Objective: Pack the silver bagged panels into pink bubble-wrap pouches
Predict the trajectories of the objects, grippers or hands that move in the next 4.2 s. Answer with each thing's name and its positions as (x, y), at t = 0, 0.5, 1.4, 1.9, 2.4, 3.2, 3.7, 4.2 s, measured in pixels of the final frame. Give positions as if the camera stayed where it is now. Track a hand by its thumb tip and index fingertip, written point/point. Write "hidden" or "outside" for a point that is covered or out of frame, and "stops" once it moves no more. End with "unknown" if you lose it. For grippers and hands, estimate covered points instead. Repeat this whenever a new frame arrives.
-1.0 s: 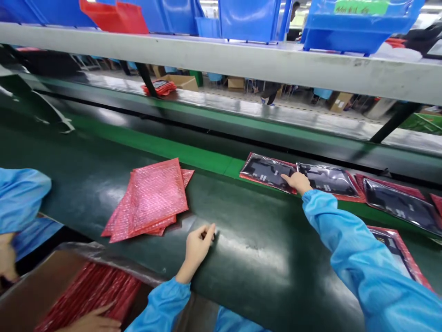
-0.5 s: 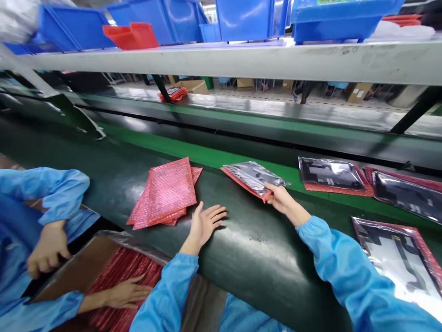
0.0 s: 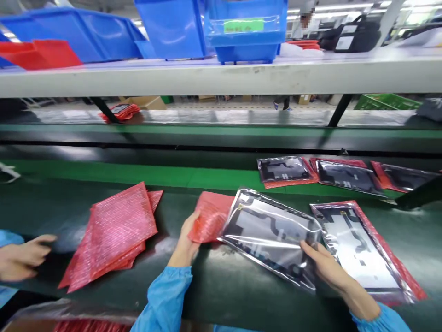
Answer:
silver bagged panel: (271, 237) (315, 254) (293, 270) (291, 242) (294, 238) hidden hidden outside
pink bubble-wrap pouch: (216, 208) (214, 215) (223, 209) (227, 211) (234, 215) hidden hidden outside
right hand: (298, 241)/(296, 247) (348, 256)/(342, 252) (326, 254)/(324, 256) (320, 233)/(316, 232) (324, 242)/(319, 239) unknown

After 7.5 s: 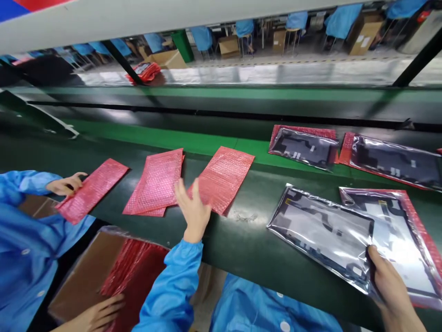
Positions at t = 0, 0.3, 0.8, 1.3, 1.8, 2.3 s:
silver bagged panel: hidden (310, 268) (306, 242) (299, 226) (308, 226) hidden
pink bubble-wrap pouch: (222, 179) (236, 188) (237, 187) (232, 190) (241, 193) (235, 191)
left hand: (211, 197)/(199, 185) (246, 205)/(247, 202) (247, 217)/(247, 210) (240, 232)/(242, 238) (259, 234)/(261, 242) (250, 222)/(248, 217)

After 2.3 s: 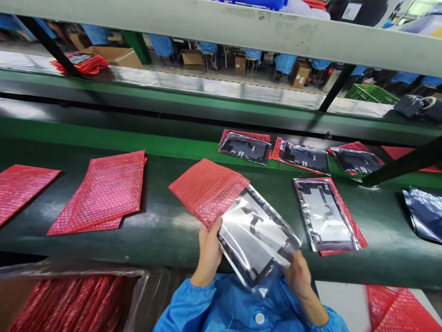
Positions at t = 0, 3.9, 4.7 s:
pink bubble-wrap pouch: (208, 191) (116, 190) (116, 190)
silver bagged panel: (244, 148) (287, 235) (267, 233)
pink bubble-wrap pouch: (247, 135) (199, 175) (200, 186)
left hand: (224, 219)/(222, 217) (187, 197)/(178, 188) (220, 210)/(217, 208)

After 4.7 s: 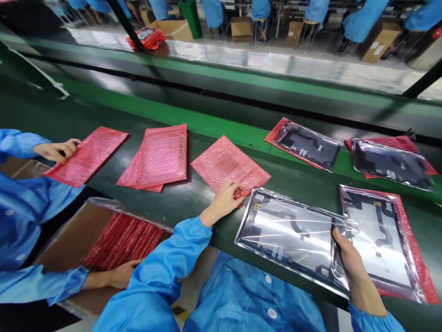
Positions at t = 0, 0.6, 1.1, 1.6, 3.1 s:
silver bagged panel: (294, 237) (288, 223) (289, 203) (280, 227) (244, 259)
pink bubble-wrap pouch: (229, 169) (229, 173) (234, 167) (232, 173) (238, 280)
left hand: (244, 195)/(242, 193) (243, 199)/(242, 202) (233, 206)/(234, 211) (248, 205)/(243, 197) (184, 259)/(148, 297)
right hand: (326, 229)/(322, 232) (315, 214)/(311, 219) (326, 199)/(315, 208) (322, 233)/(295, 226) (296, 268)/(322, 287)

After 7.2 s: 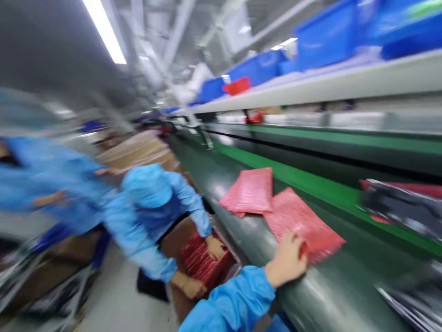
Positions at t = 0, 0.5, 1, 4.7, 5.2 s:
pink bubble-wrap pouch: (303, 224) (311, 224) (300, 225) (306, 294) (271, 288)
left hand: (305, 254)/(307, 244) (321, 244)/(319, 235) (321, 260)/(319, 245) (272, 290)/(261, 313) (224, 249)/(206, 277)

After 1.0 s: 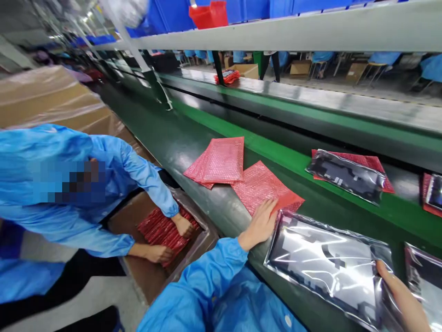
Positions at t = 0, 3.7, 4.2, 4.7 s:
pink bubble-wrap pouch: (266, 193) (267, 241) (241, 242) (203, 161)
left hand: (278, 217)/(278, 207) (241, 243)/(232, 260) (197, 217)/(179, 243) (177, 170)/(183, 177)

